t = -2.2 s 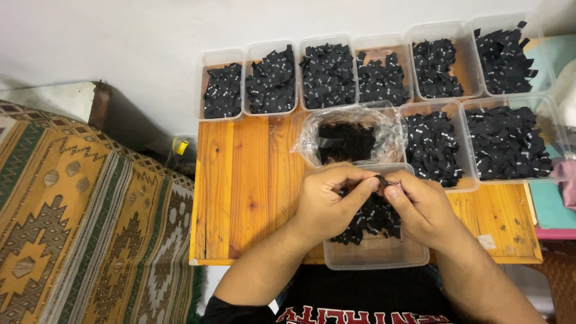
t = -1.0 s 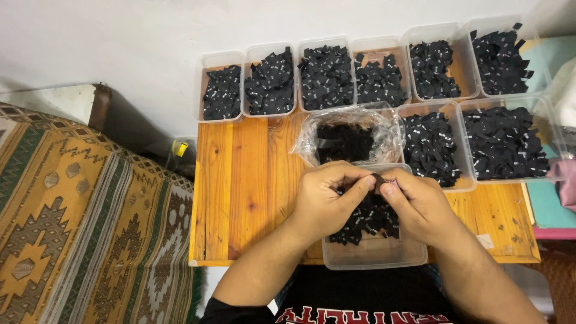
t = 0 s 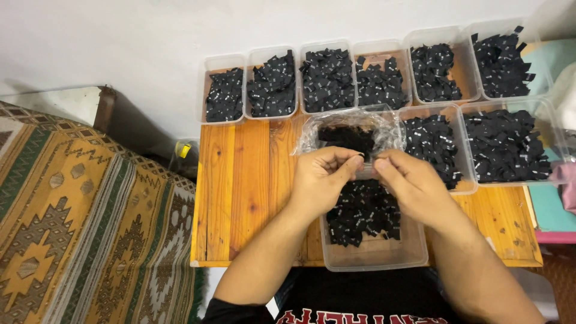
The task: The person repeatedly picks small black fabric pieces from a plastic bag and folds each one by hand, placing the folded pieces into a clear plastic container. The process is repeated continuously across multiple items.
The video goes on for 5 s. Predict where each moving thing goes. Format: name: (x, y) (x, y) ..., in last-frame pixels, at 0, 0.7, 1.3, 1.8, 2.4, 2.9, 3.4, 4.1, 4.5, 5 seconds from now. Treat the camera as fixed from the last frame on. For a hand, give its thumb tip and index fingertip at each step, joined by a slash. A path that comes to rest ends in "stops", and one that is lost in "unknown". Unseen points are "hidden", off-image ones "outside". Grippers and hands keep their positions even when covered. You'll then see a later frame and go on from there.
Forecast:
pink thread snips: hidden (406, 165) (403, 169) (405, 171) (405, 169) (405, 164) (383, 177) stops
small black fabric label: (365, 157) (364, 157) (370, 164) (374, 168) (375, 171) (370, 165) stops
left hand: (360, 158)/(362, 154) (360, 161)/(361, 153) (368, 165)/(363, 158) (372, 171)/(371, 165) (372, 175)/(373, 169) (368, 169)/(367, 162) (366, 167)/(365, 161) (364, 166)/(364, 162) (367, 167)/(366, 161) (368, 168)/(369, 163)
right hand: (380, 161)/(370, 170) (384, 165)/(381, 155) (376, 173)/(376, 162) (381, 172)/(381, 168) (380, 170)/(380, 169) (394, 172)/(380, 163) (382, 177)/(368, 186) stops

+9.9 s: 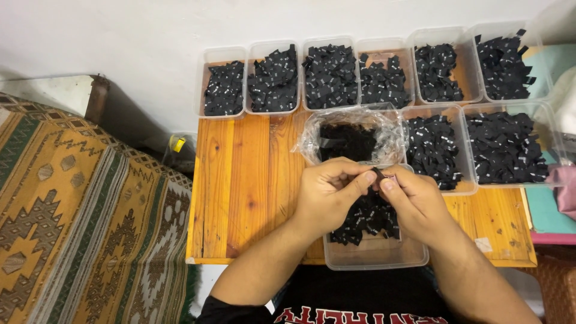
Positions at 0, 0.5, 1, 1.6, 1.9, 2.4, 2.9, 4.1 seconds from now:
pink thread snips: (388, 178) (401, 171) (414, 163) (408, 171) (411, 170) (403, 167) (397, 165) (407, 165)
small black fabric label: (375, 171) (367, 159) (366, 162) (376, 169) (381, 170) hidden hidden hidden
left hand: (373, 174)/(376, 168) (365, 161)/(366, 154) (353, 158)/(369, 154) (374, 176)/(381, 161) (378, 178)/(380, 164) (304, 116)/(302, 108) (266, 94)/(266, 86) (368, 216)/(365, 216)
right hand: (384, 176)/(374, 189) (384, 164)/(373, 184) (399, 169)/(390, 160) (383, 170)/(385, 165) (390, 169)/(391, 173) (393, 176)/(398, 156) (396, 172)/(387, 163) (411, 164)/(395, 152)

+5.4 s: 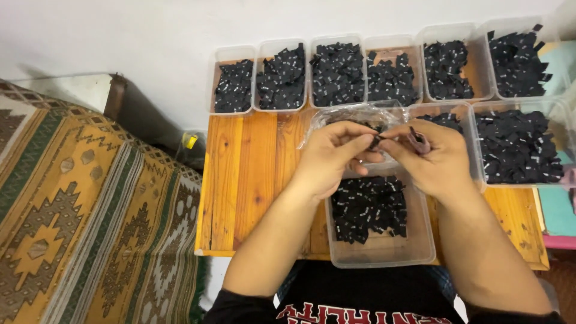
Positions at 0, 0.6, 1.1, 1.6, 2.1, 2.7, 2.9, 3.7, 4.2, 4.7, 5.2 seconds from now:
pink thread snips: (419, 141) (412, 142) (418, 142) (416, 141) (414, 133) (392, 150) stops
left hand: (371, 141)/(375, 136) (372, 149)/(363, 143) (373, 147)/(366, 139) (370, 143)/(370, 134) (364, 136)/(368, 128) (364, 138)/(366, 135) stops
right hand: (383, 143)/(385, 138) (382, 139)/(383, 133) (386, 140)/(387, 134) (387, 139)/(388, 134) (396, 135)/(387, 130) (386, 150)/(381, 146) stops

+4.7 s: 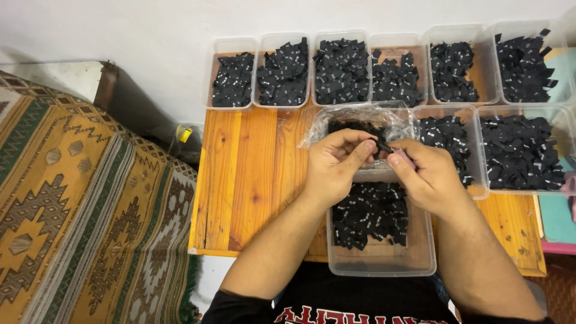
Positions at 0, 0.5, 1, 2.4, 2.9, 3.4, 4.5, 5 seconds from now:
left hand: (372, 142)/(374, 139) (374, 144)/(375, 138) (376, 146)/(377, 141) (377, 148)/(380, 145) (378, 148)/(380, 146) (379, 149)/(381, 147) (367, 137)/(369, 130) (366, 143)/(371, 127)
right hand: (392, 151)/(385, 152) (391, 152)/(384, 153) (393, 153)/(385, 154) (393, 158)/(387, 158) (394, 156)/(387, 158) (394, 157)/(387, 159) (394, 157)/(396, 142) (395, 148)/(394, 131)

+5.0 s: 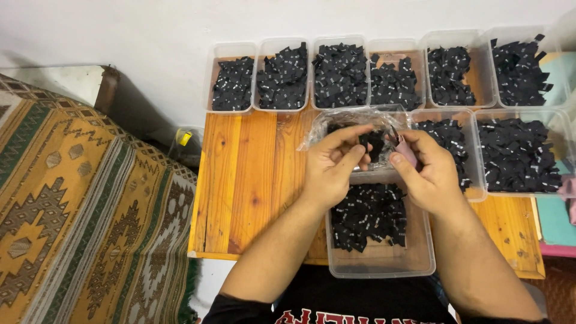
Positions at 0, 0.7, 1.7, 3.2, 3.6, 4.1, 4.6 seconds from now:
pink thread snips: (403, 149) (404, 149) (394, 161) stops
small black fabric label: (367, 140) (375, 147) (380, 154) stops
left hand: (364, 146)/(369, 130) (371, 149)/(370, 142) (375, 153)/(364, 133) stops
right hand: (392, 151)/(392, 134) (404, 150)/(395, 141) (393, 164)/(386, 164) (393, 161)/(386, 162) stops

